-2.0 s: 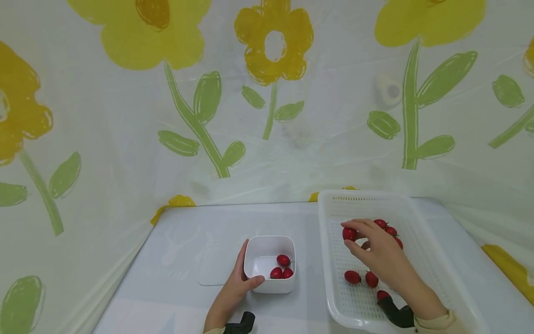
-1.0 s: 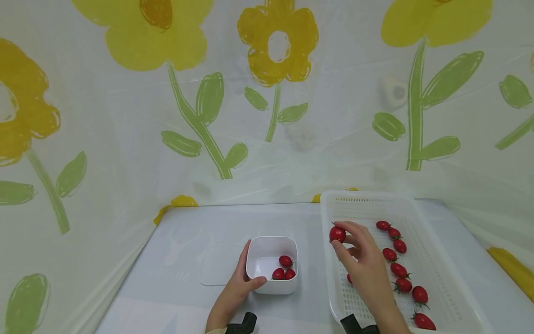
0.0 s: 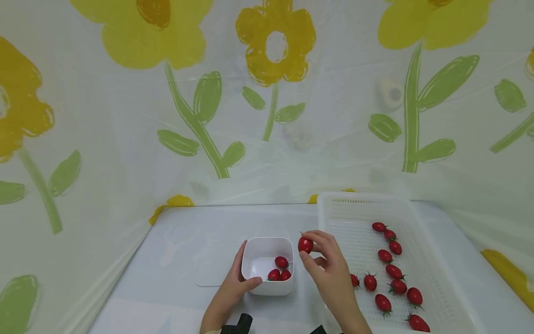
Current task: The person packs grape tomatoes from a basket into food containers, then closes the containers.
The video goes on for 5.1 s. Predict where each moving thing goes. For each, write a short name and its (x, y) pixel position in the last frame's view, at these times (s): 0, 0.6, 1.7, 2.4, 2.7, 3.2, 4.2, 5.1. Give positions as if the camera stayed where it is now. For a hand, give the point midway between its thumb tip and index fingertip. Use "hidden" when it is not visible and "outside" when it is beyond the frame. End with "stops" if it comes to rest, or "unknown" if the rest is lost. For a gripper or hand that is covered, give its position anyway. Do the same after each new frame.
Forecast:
red grape tomato: (305, 245) (283, 257) (274, 267) (273, 268) (259, 268) stops
right hand: (300, 244) (276, 257) (267, 269) (266, 270) (266, 270) (268, 269) (297, 252) (346, 240)

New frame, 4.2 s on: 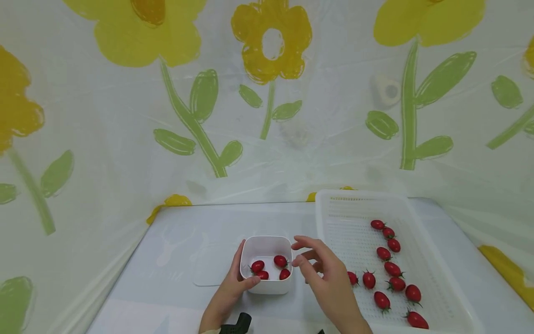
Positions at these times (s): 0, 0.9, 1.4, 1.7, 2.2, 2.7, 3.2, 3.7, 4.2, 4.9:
red grape tomato: (383, 253) (383, 253) (383, 253) (383, 253) (383, 253) (383, 253) (373, 252) (370, 254) (361, 259) (363, 248)
right hand: (294, 249) (344, 236) (360, 232) (369, 233) (375, 246) (374, 251) (372, 256) (369, 260) (361, 263) (359, 254)

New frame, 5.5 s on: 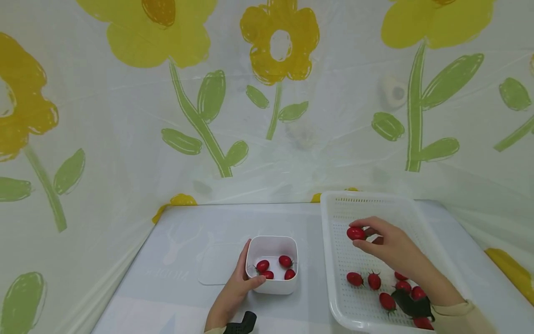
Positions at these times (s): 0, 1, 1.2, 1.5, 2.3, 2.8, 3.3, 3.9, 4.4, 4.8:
red grape tomato: (356, 233) (309, 242) (304, 242) (291, 247) (277, 259) (278, 260) (274, 271) stops
right hand: (351, 237) (304, 243) (299, 241) (283, 247) (273, 260) (275, 262) (274, 261) (271, 261) (267, 263) (282, 253)

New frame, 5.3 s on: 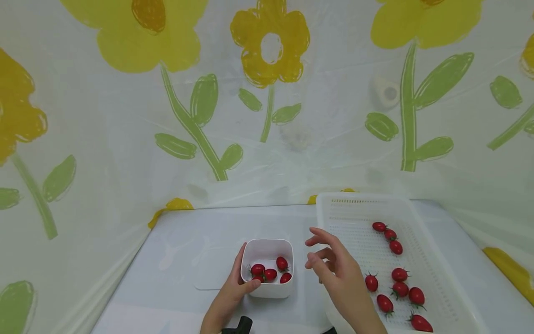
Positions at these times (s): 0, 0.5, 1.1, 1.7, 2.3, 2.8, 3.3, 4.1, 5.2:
red grape tomato: (371, 283) (371, 283) (371, 283) (371, 283) (371, 283) (366, 281) (370, 281) (370, 262) (355, 242)
right hand: (307, 243) (328, 246) (348, 245) (360, 261) (362, 278) (363, 286) (367, 290) (364, 268) (351, 248)

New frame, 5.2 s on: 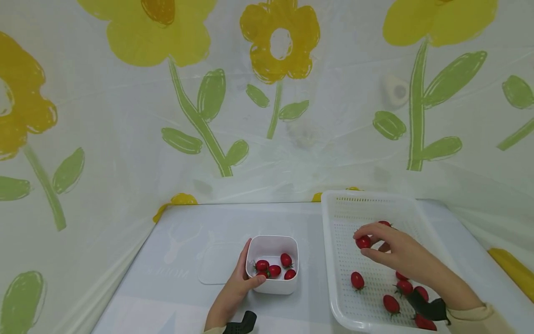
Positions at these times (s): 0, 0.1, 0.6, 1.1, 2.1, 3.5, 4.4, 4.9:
red grape tomato: (363, 241) (360, 241) (340, 245) (321, 248) (299, 243) (279, 256) (279, 258) (262, 254)
right hand: (357, 247) (354, 246) (333, 250) (314, 250) (293, 243) (271, 257) stops

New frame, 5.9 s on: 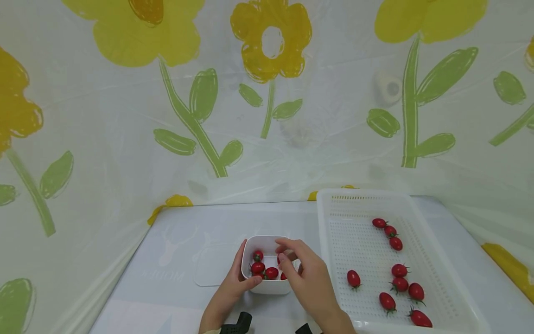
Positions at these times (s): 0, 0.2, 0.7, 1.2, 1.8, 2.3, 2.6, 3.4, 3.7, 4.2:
red grape tomato: (399, 270) (399, 270) (399, 270) (399, 270) (399, 270) (399, 270) (399, 270) (399, 270) (392, 263) (389, 262)
right hand: (276, 250) (286, 246) (306, 243) (306, 257) (349, 253) (380, 259) (386, 264) (386, 269) stops

